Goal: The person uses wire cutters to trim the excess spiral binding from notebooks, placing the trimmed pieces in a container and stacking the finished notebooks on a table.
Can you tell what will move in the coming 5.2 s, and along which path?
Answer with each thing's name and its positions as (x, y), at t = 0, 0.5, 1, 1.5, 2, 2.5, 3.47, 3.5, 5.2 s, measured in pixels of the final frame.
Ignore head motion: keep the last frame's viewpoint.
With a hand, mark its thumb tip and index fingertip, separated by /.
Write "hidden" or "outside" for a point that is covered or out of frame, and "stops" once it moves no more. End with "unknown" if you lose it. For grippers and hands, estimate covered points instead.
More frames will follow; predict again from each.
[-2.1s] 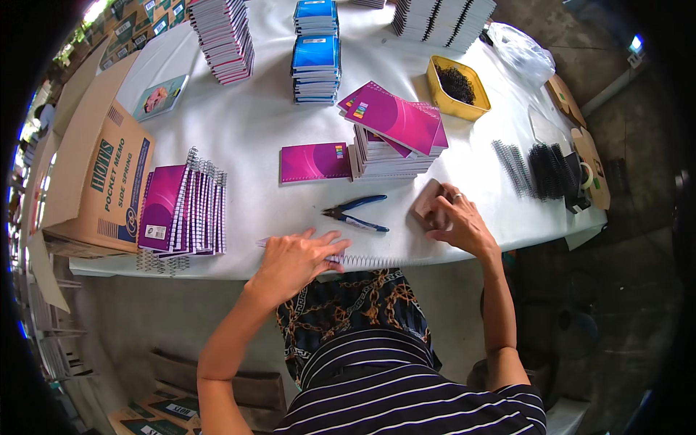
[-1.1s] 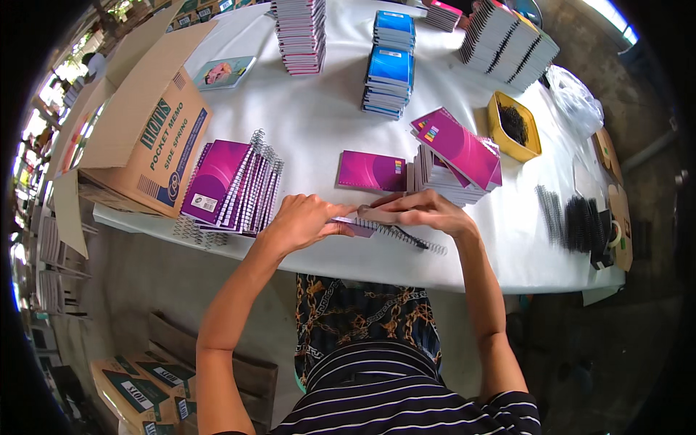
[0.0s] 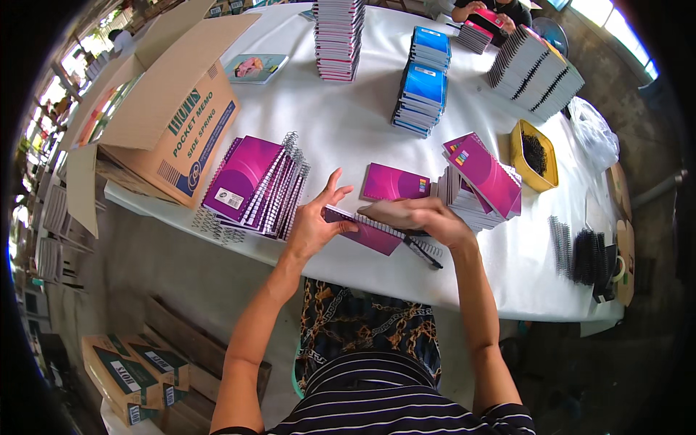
brown rubbing block: (384, 213) (373, 213) (365, 213) (460, 253) (490, 266) stops
blue-handled wire cutters: (421, 246) (421, 246) (421, 246) (421, 246) (416, 233) (382, 264) (404, 235) stops
magenta pocket notebook: (364, 229) (364, 231) (366, 232) (366, 235) (353, 224) (354, 223) (255, 188) (255, 185) (240, 174)
magenta pocket notebook: (396, 184) (396, 184) (396, 184) (396, 184) (396, 184) (396, 184) (396, 184) (396, 184) (392, 221)
black spiral coil: (391, 232) (375, 229) (369, 227) (368, 230) (363, 229) (366, 224) (270, 186) (268, 182) hidden
left hand: (359, 230)/(336, 166) (356, 229)/(333, 170) (355, 229)/(329, 173) (347, 231)/(356, 203) (362, 256)/(352, 218) (352, 249)/(355, 213) (198, 209)/(245, 141) (197, 203)/(246, 139) (358, 252)/(328, 198)
right hand: (411, 214)/(383, 210) (401, 213)/(376, 210) (380, 216)/(366, 209) (471, 283)/(463, 250) (417, 248)/(412, 225) (376, 283)/(376, 257) (307, 198)/(306, 145) (294, 196)/(287, 144) (396, 225)/(420, 204)

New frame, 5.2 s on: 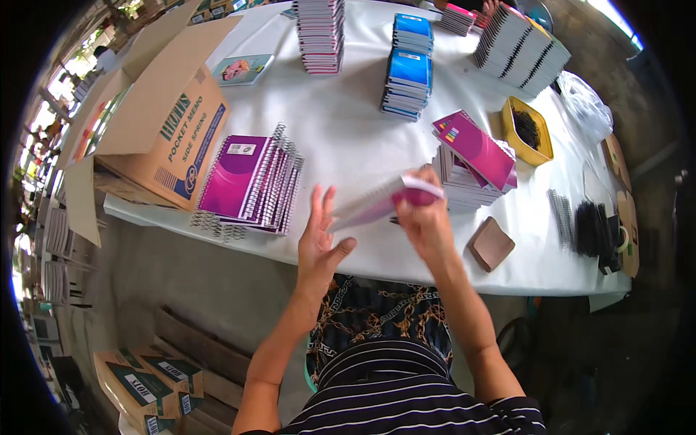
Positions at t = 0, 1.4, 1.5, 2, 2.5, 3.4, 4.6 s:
brown rubbing block: (490, 244) (490, 244) (490, 244) (490, 244) (490, 244) (490, 244) (408, 231)
magenta pocket notebook: (386, 202) (398, 249) (399, 249) (400, 245) (397, 243) (389, 251) (369, 237)
black spiral coil: hidden (547, 203) (550, 202) (446, 251) (436, 250) (436, 260) (409, 255)
left hand: (356, 237)/(322, 188) (410, 259)/(418, 220) (411, 258)/(418, 220) (416, 257)/(423, 221) (414, 256)/(424, 221) (414, 268)/(428, 244) (372, 252)/(376, 211)
right hand: (391, 207)/(413, 185) (549, 200)/(549, 199) (554, 197)/(554, 194) (441, 256)/(438, 242) (437, 257)/(441, 245) (452, 262)/(456, 238) (430, 238)/(409, 230)

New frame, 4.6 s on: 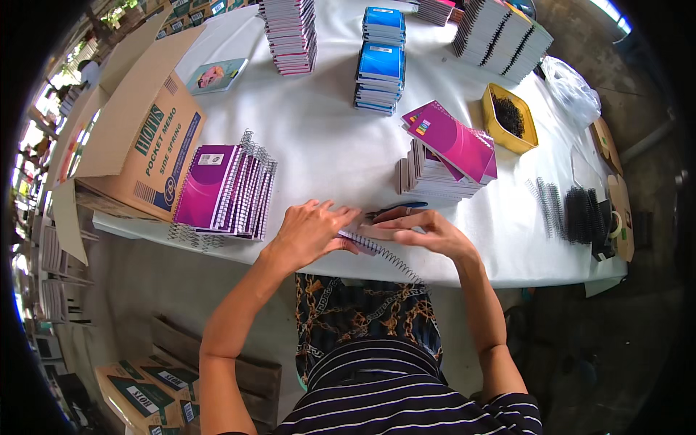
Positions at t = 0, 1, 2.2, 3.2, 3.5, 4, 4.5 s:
brown rubbing block: (381, 231) (354, 218) (479, 230) (493, 231) stops
blue-handled wire cutters: (394, 210) (394, 210) (394, 210) (352, 248) (368, 249) (409, 222) (409, 222)
magenta pocket notebook: (346, 237) (346, 233) (336, 216) (333, 200) (321, 191) (212, 179) (209, 180)
black spiral coil: (386, 254) (366, 237) (340, 205) (345, 198) (336, 190) hidden hidden
left hand: (350, 252)/(352, 210) (337, 237)/(325, 179) (324, 224)/(329, 192) (322, 227)/(329, 186) (325, 220)/(318, 180) (242, 241)/(225, 174) (180, 158)/(171, 130)
right hand: (406, 237)/(385, 228) (389, 218)/(369, 219) (465, 249)/(474, 224) (362, 261)/(352, 239) (376, 250)/(360, 239) (429, 187)/(435, 160) (440, 184)/(448, 153)

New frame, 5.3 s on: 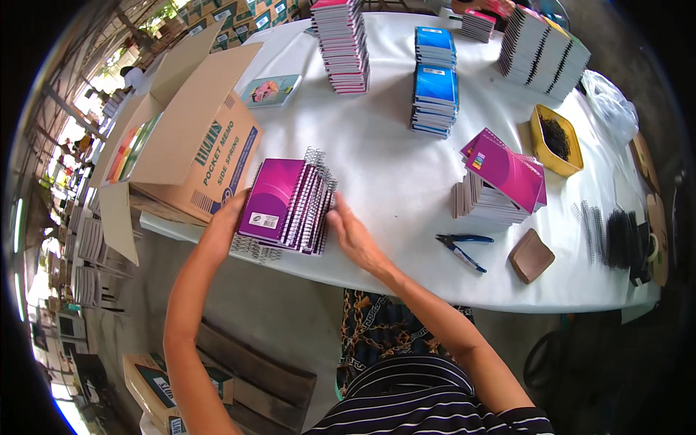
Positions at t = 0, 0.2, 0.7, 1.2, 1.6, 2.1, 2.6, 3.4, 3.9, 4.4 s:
magenta pocket notebook: (272, 199) (291, 203) (299, 218) (322, 238) (329, 227) (331, 231) (320, 229) (323, 231) (333, 240) (333, 240)
stack of magenta spiral notebooks: (287, 206) (306, 211) (315, 227) (337, 247) (346, 240) (350, 241) (343, 241) (343, 242) (352, 249) (352, 249)
left hand: (253, 180)/(267, 192) (293, 180)/(306, 195) (308, 186)/(316, 201) (327, 201)/(331, 214) (323, 168)/(339, 204) (337, 171)/(351, 206) (316, 190)/(327, 208) (319, 201)/(319, 217) (317, 159)/(313, 170) (375, 242)/(364, 216)
right hand: (324, 217)/(334, 189) (324, 250)/(352, 211) (359, 279)/(368, 249) (362, 286)/(367, 280) (304, 287)/(301, 249) (313, 299)/(311, 272) (310, 286)/(307, 263) (341, 293)/(352, 285) (428, 274)/(433, 253) (440, 270)/(445, 242)

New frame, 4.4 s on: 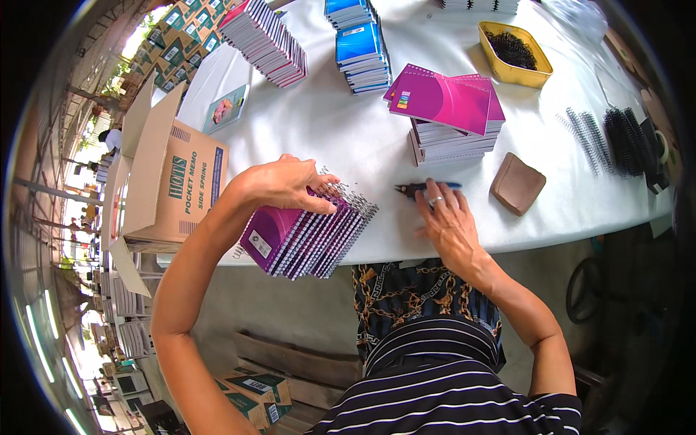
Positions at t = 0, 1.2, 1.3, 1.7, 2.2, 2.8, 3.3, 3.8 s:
blue-handled wire cutters: (424, 190) (337, 235) (335, 235) (333, 238) (340, 233) (348, 233) (348, 241) (352, 244)
left hand: (332, 215)/(325, 192) (336, 195)/(366, 159) (336, 194)/(366, 158) (338, 194)/(371, 156) (334, 195)/(366, 161) (338, 199)/(372, 168) (337, 200)/(373, 169) (337, 200)/(368, 176)
right hand: (424, 223)/(420, 194) (362, 207)/(320, 254) (357, 204)/(320, 253) (356, 215)/(326, 264) (360, 213)/(332, 258) (366, 213)/(342, 258) (367, 217)/(336, 259) (368, 222)/(339, 263)

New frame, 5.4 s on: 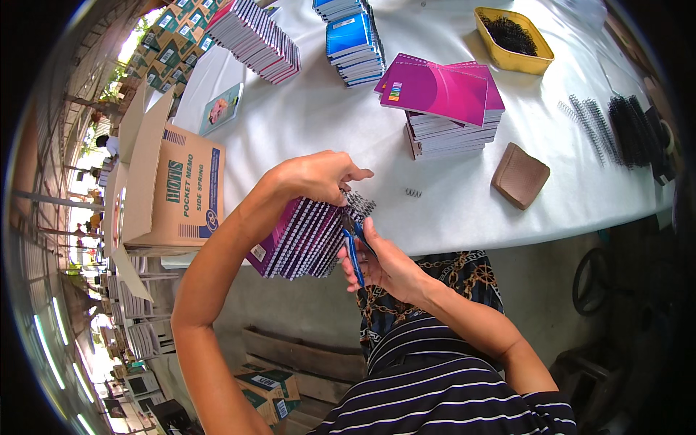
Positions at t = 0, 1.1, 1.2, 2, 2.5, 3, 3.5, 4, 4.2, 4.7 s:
blue-handled wire cutters: (353, 241) (362, 241) (361, 240) (364, 237) (366, 240) (367, 239) (370, 243) stops
left hand: (339, 202)/(370, 170) (343, 196)/(368, 174) (344, 197)/(368, 177) (354, 208)/(369, 183) (353, 198)/(352, 198) (352, 204)/(372, 187) stops
right hand: (368, 216)/(345, 257) (375, 218)/(352, 260) (377, 216)/(352, 257) (374, 219)/(358, 258) (379, 217)/(355, 257) (377, 219)/(363, 259) (384, 225)/(366, 262) stops

